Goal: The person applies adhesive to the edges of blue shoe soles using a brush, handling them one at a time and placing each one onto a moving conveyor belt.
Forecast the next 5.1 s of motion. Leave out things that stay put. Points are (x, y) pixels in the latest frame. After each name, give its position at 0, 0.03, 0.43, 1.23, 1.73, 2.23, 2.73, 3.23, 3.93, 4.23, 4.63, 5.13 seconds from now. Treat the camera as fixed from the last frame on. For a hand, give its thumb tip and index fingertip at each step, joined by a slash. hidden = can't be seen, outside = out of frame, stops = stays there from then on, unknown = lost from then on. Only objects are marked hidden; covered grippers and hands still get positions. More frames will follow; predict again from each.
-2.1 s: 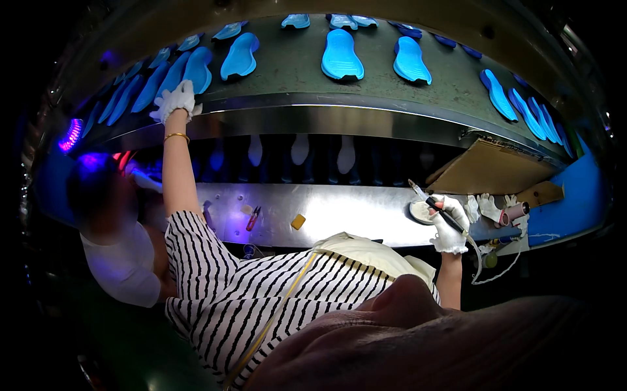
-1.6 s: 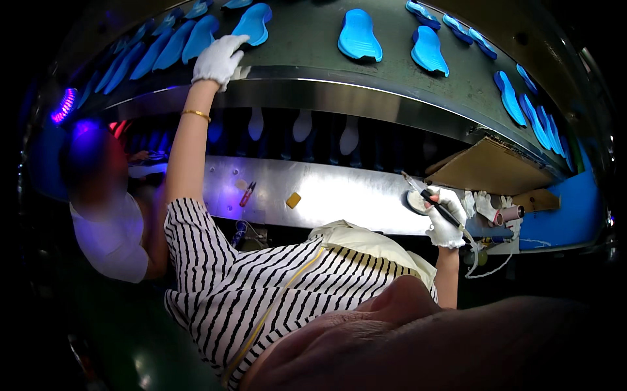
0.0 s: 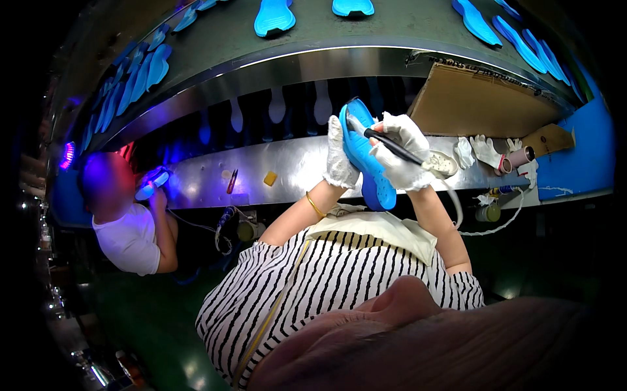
black-handled glue brush with hose: (387, 143) (388, 143) (375, 153) (370, 174) (375, 169) (379, 174) (381, 164) (390, 162) (405, 138) (389, 154) (384, 166) (406, 152)
blue shoe sole: (367, 156) (366, 156) (352, 151) (329, 126) (310, 114) (354, 121) (356, 125) (345, 118) (359, 152) (360, 151) (352, 138) (359, 123)
left hand: (327, 118)/(364, 112) (325, 118)/(364, 112) (309, 108)/(361, 110) (291, 129)/(356, 116) (266, 129)/(334, 91) (325, 124)/(359, 117) (364, 102)/(367, 112) (345, 93)/(358, 107) (339, 127)/(370, 127) (331, 121)/(366, 121) (317, 114)/(360, 111) (315, 120)/(372, 113)
right hand: (375, 140)/(381, 127) (376, 142)/(382, 128) (366, 161)/(369, 148) (361, 177)/(363, 169) (371, 176)/(375, 165) (374, 186)/(373, 176) (374, 174)/(373, 167) (386, 170)/(386, 162) (393, 138)/(401, 127) (378, 156)/(381, 141) (375, 168)/(376, 153) (397, 154)/(400, 148)

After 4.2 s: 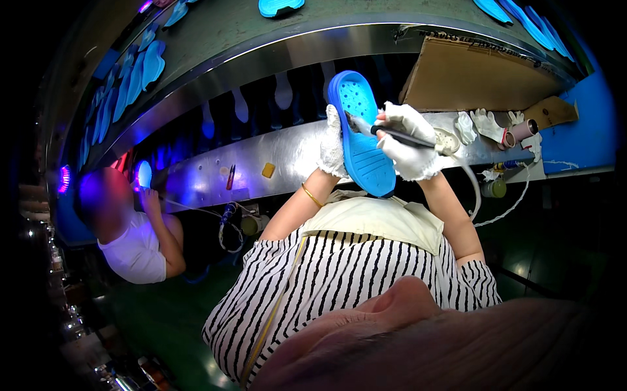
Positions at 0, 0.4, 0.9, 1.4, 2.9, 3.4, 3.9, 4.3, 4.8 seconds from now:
black-handled glue brush with hose: (392, 133) (388, 145) (410, 129) (383, 160) (441, 146) (414, 148) (391, 161) (424, 120) (403, 143)
blue shoe sole: (361, 135) (351, 122) (356, 103) (344, 79) (412, 120) (382, 103) (384, 108) (387, 124) (372, 118)
left hand: (327, 105)/(365, 103) (312, 100)/(356, 93) (309, 104)/(370, 93) (301, 93)/(357, 74) (415, 99)/(426, 120) (360, 88)/(392, 96) (354, 97)/(393, 103) (354, 106)/(394, 117) (341, 107)/(368, 105)
right hand: (381, 136)/(382, 119) (378, 149)/(378, 132) (400, 132)/(403, 126) (373, 161)/(376, 155) (442, 154)/(438, 148) (406, 155)/(406, 147) (386, 162)/(386, 157) (417, 123)/(419, 116) (400, 146)/(402, 139)

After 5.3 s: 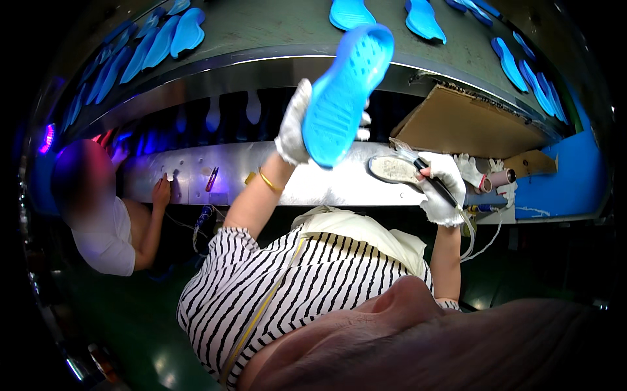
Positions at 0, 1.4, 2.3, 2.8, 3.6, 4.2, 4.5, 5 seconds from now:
black-handled glue brush with hose: (425, 171) (407, 161) (404, 147) (387, 179) (385, 176) (384, 180) (376, 171) (379, 178)
blue shoe sole: (345, 94) (299, 16) stops
blue shoe sole: (188, 31) (209, 92) (369, 174) (362, 173) (350, 147) (330, 111) (342, 112) (351, 133)
left hand: (299, 79)/(358, 84) (107, 103)/(140, 107) (331, 130)/(372, 128) (329, 134)/(363, 138) (317, 134)/(366, 142) (285, 124)/(354, 97) (309, 126)/(359, 105) (359, 108)/(358, 118)
right hand: (417, 177)/(423, 173) (400, 165)/(406, 159) (392, 148)/(400, 135) (376, 179)/(381, 170) (371, 180)/(375, 174) (373, 182)/(378, 180) (368, 177)/(368, 167) (371, 187)/(369, 180)

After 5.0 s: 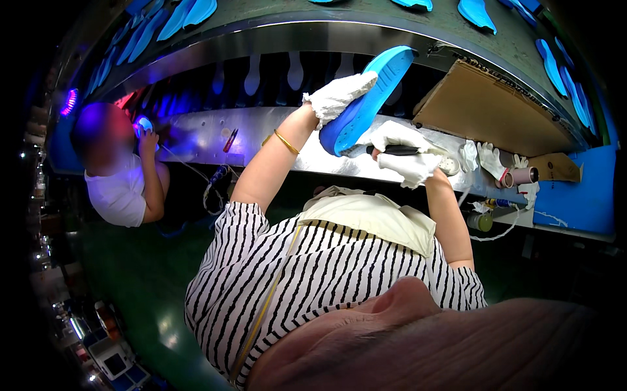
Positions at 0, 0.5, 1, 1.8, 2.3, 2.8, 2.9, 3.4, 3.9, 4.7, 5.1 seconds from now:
black-handled glue brush with hose: (390, 150) (400, 131) (417, 132) (392, 145) (396, 144) (397, 146) (404, 138) (392, 149) (385, 150) (413, 146) (388, 160)
blue shoe sole: (365, 102) (363, 104) (333, 124) (368, 120) (351, 105) (362, 78) (364, 73) (361, 64) (384, 80) (391, 113) (377, 92)
left hand: (373, 76)/(377, 88) (374, 74)/(381, 84) (320, 83)/(361, 99) (335, 91)/(381, 94) (305, 82)/(362, 77) (314, 82)/(376, 72) (314, 81)/(373, 71) (311, 68)/(375, 63) (340, 61)/(388, 77) (377, 80)/(389, 105) (343, 77)/(390, 88)
right hand: (380, 158)/(380, 151) (390, 140)/(392, 134) (407, 135)/(413, 125) (386, 145)/(386, 133) (385, 150)/(386, 141) (386, 151)/(391, 144) (394, 140)/(399, 133) (384, 156)/(385, 150) (380, 156)/(381, 151) (404, 155)/(403, 145) (379, 161)/(379, 154)

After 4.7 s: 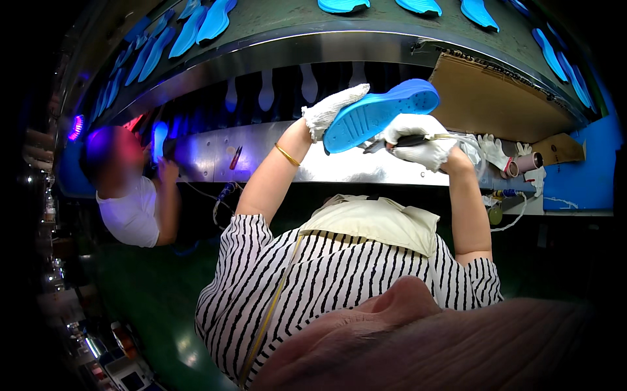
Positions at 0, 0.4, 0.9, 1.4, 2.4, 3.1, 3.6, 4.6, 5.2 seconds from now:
black-handled glue brush with hose: (404, 142) (379, 158) (390, 140) (402, 119) (422, 136) (419, 136) (435, 149) (416, 129) (382, 109)
blue shoe sole: (380, 113) (364, 96) (366, 102) (362, 116) outside outside outside outside outside
blue shoe sole: (216, 21) (216, 21) (216, 21) (216, 21) (216, 21) (216, 21) (216, 21) (253, 129) (342, 144)
left hand: (362, 84)/(378, 107) (330, 86)/(376, 90) (332, 93)/(375, 97) (334, 102)/(364, 106) (257, 7)/(293, 3) outside outside (191, 60)/(209, 85) (304, 102)/(346, 97)
right hand: (396, 152)/(393, 142) (371, 160)/(370, 153) (378, 150)/(377, 142) (400, 121)/(399, 113) (413, 140)/(416, 135) (411, 143)/(414, 135) (427, 153)/(432, 147) (407, 130)/(414, 118) (370, 112)/(374, 101)

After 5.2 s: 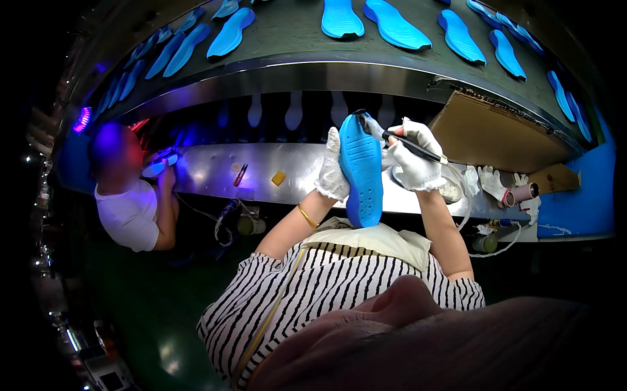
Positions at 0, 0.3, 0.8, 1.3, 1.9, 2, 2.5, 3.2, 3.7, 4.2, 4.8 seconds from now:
black-handled glue brush with hose: (402, 142) (393, 153) (379, 180) (386, 182) (379, 184) (386, 175) (394, 176) (396, 167) (410, 152) (394, 160) (386, 174)
blue shoe sole: (362, 171) (365, 169) (357, 170) (356, 158) (319, 124) (322, 121) (372, 131) (357, 140) (307, 136) (364, 174) (354, 157)
left hand: (329, 127)/(367, 127) (331, 131)/(366, 130) (325, 127)/(364, 132) (323, 142)/(365, 142) (271, 132)/(344, 104) (271, 130)/(347, 102) (352, 115)/(384, 119) (364, 106)/(371, 112) (280, 108)/(330, 111) (339, 147)/(371, 144) (316, 132)/(360, 129)
right hand: (391, 144)/(395, 134) (383, 156)/(387, 143) (370, 182)/(374, 172) (380, 185)/(382, 180) (370, 190)/(372, 180) (377, 185)/(381, 174) (386, 188)/(385, 180) (389, 179)/(390, 172) (402, 160)/(407, 149) (381, 163)/(387, 152) (377, 179)/(378, 167)

